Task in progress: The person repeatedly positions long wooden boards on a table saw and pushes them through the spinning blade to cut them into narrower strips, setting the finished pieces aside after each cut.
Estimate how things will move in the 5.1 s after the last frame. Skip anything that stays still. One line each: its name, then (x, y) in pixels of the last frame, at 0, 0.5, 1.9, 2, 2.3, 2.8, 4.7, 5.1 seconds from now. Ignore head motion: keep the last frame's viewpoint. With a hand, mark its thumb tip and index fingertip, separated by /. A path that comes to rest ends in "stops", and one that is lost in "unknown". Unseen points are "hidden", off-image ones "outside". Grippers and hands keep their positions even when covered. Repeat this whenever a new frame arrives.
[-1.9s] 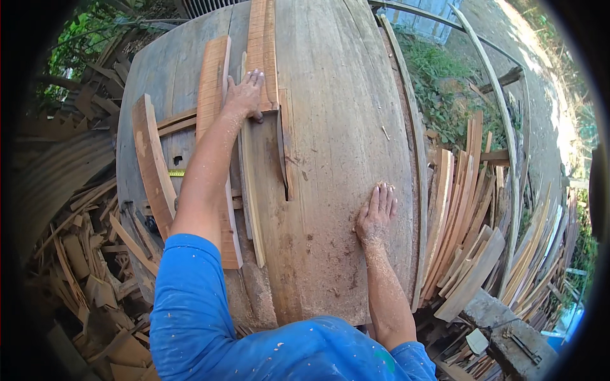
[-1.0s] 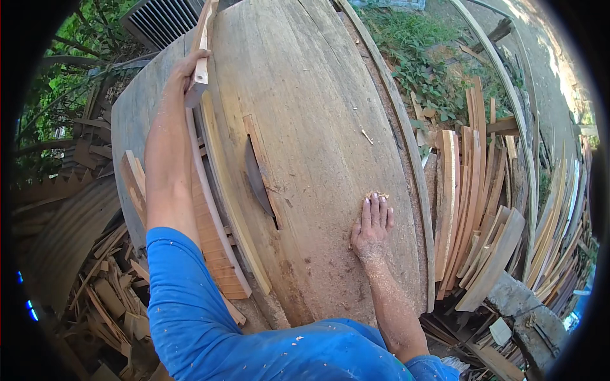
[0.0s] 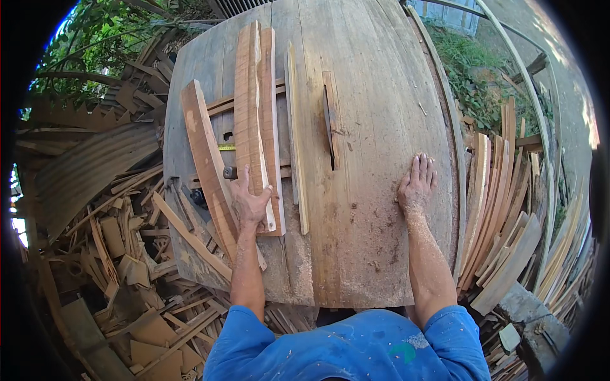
rough-sawn board with pale edge: (252, 119) (259, 123) (261, 144) stops
long reddish wooden board: hidden hidden (406, 308) (406, 308) (406, 308) (402, 307) (353, 368) (332, 349)
left hand: (268, 188)/(245, 165) (274, 199)/(252, 177) (300, 346)/(297, 333) (304, 348)/(300, 334) (316, 358)/(312, 345) (318, 361)/(316, 349) outside/(307, 368) outside/(318, 370)
right hand: (409, 176)/(419, 156) (409, 172)/(419, 154) (372, 362)/(375, 359) (375, 357)/(380, 354) (396, 326)/(411, 319) (394, 321)/(411, 317) (397, 379)/(415, 354) (353, 312)/(357, 295)

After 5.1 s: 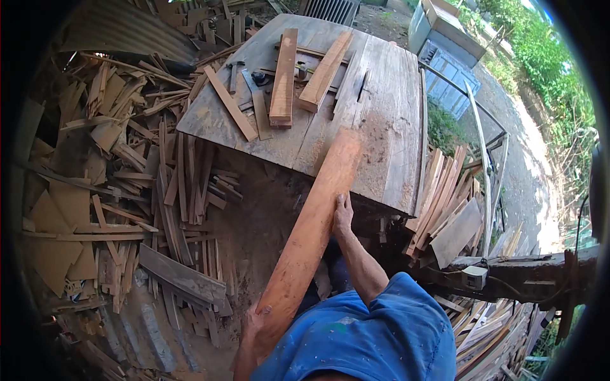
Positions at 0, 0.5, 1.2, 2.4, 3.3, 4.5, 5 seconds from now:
long reddish wooden board: (307, 238) (326, 203) (329, 179) (334, 167) (339, 158) (338, 146) (340, 137)
left hand: (272, 307)/(263, 293) (295, 277)/(286, 271) (296, 246)/(287, 243) (296, 231)/(287, 229) (281, 266)/(280, 273) (288, 240)/(286, 251) (293, 220)/(291, 230)
right hand: (343, 195)/(346, 188) (341, 173)/(352, 168) (345, 147)/(358, 144) (352, 132)/(365, 131) (353, 127)/(368, 123) (346, 136)/(362, 132) (348, 124)/(364, 122)

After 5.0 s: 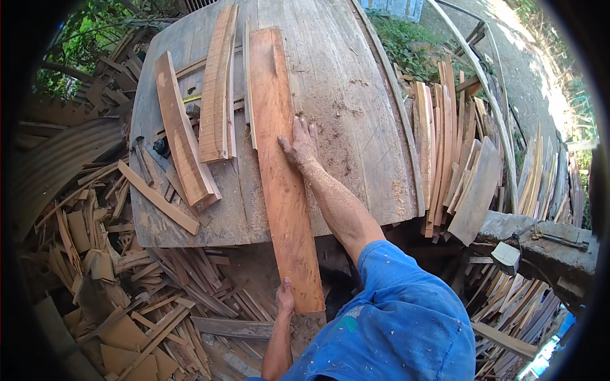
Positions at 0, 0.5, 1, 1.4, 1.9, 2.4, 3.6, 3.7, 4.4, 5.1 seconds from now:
long reddish wooden board: (279, 162) (278, 155) (277, 150) (273, 142) (272, 133) (274, 125) (275, 106) (274, 103) (273, 87) (271, 71)
left hand: (285, 278)/(291, 278) (278, 268)/(287, 269) (277, 254)/(285, 256) (274, 243)/(282, 244) (277, 241)/(262, 245) (295, 271)/(281, 241) (281, 225)/(276, 187) (279, 223)/(274, 185) (274, 197)/(269, 156) (263, 175)/(260, 138)
right hand: (280, 138)/(299, 117) (285, 162)/(305, 138) (290, 185)/(306, 165) unknown

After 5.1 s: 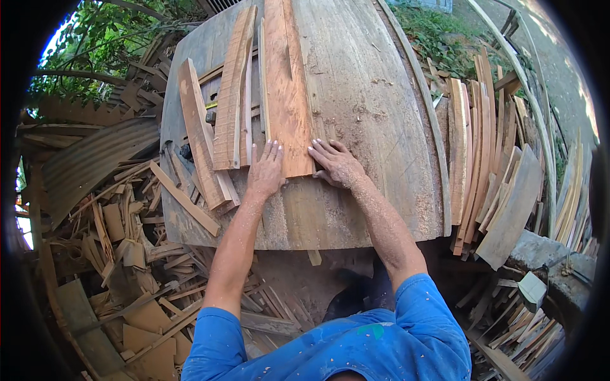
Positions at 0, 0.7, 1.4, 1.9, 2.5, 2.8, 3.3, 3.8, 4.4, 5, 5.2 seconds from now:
long reddish wooden board: (285, 76) (284, 64) (285, 46) (284, 39) (277, 34) (276, 34) (274, 34) (272, 26) (270, 7) outside outside
narrow wooden offcut strip: hidden hidden hidden hidden hidden hidden (292, 39) (291, 34) (305, 16) stops
left hand: (283, 183)/(279, 146) (281, 162)/(276, 128) (277, 144)/(272, 112) (275, 131)/(272, 101) (272, 115)/(272, 86) (275, 110)/(273, 82) (275, 98)/(273, 72) (276, 91)/(273, 64) (272, 51)/(272, 35) (290, 11)/(266, 9) (277, 10)/(264, 10)
right hand: (315, 175)/(312, 147) (312, 153)/(309, 127) (308, 134)/(304, 109) (307, 121)/(302, 97) (308, 106)/(301, 83) (308, 100)/(302, 79) (305, 90)/(302, 70) (306, 88)/(303, 69) (332, 74)/(327, 58) stops

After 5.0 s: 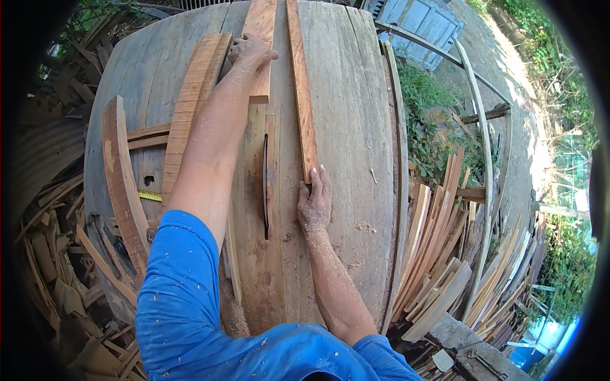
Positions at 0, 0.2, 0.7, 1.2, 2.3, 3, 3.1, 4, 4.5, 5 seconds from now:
long reddish wooden board: (259, 33) (252, 28) (192, 23) (129, 131) (127, 206) (126, 230) (131, 231) (144, 260) stops
narrow wooden offcut strip: (302, 90) (299, 86) (297, 72) (298, 64) (295, 68) (304, 86) (322, 111) (271, 327) (150, 368) (147, 328)
left hand: (275, 54)/(241, 36) (259, 49)/(239, 38) (179, 44)/(169, 28) (123, 206)/(103, 173) (174, 305)/(145, 293) (182, 300)/(148, 290) (184, 303)/(151, 294) (306, 378)/(294, 364) outside (176, 346)/(169, 346)
right hand: (305, 186)/(314, 169) (305, 185)/(314, 169) (310, 183)/(317, 166) (313, 179)/(322, 164) (311, 172)/(319, 158) (326, 179)/(334, 165) (342, 208)/(351, 196) (312, 379)/(301, 365) (292, 311)/(296, 301) (301, 316)/(308, 307)

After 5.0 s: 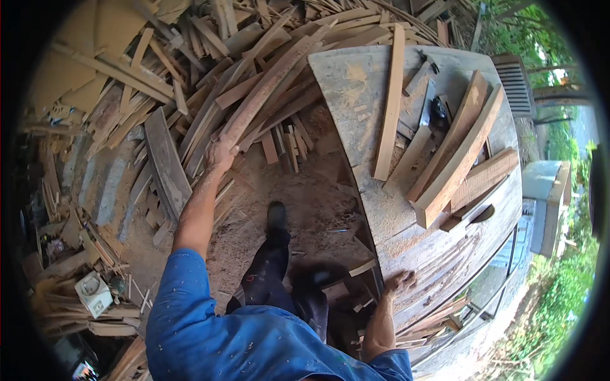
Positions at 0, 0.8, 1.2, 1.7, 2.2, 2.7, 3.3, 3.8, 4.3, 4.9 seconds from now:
reddish wooden board with dark marks: hidden (304, 308) (304, 308) (306, 303) (299, 306) (356, 364) (345, 354) (351, 321) (383, 299) (394, 282)
left hand: (242, 149)/(229, 136) (242, 284)/(245, 272) (238, 297)/(250, 288) (233, 295)/(246, 285) (236, 300)/(245, 289) (262, 324)/(268, 313) (257, 316)/(255, 294) (254, 327)/(239, 315) (269, 319)/(253, 309) (288, 297)/(272, 290)
right hand: (409, 275)/(417, 275) (277, 308)/(284, 306) (271, 313)/(278, 315) (286, 298)/(291, 306) (276, 306)/(281, 307) (303, 360)/(316, 360) (366, 350)/(372, 338) (360, 305)/(358, 295) (396, 275)/(413, 275) (415, 253)/(426, 256)

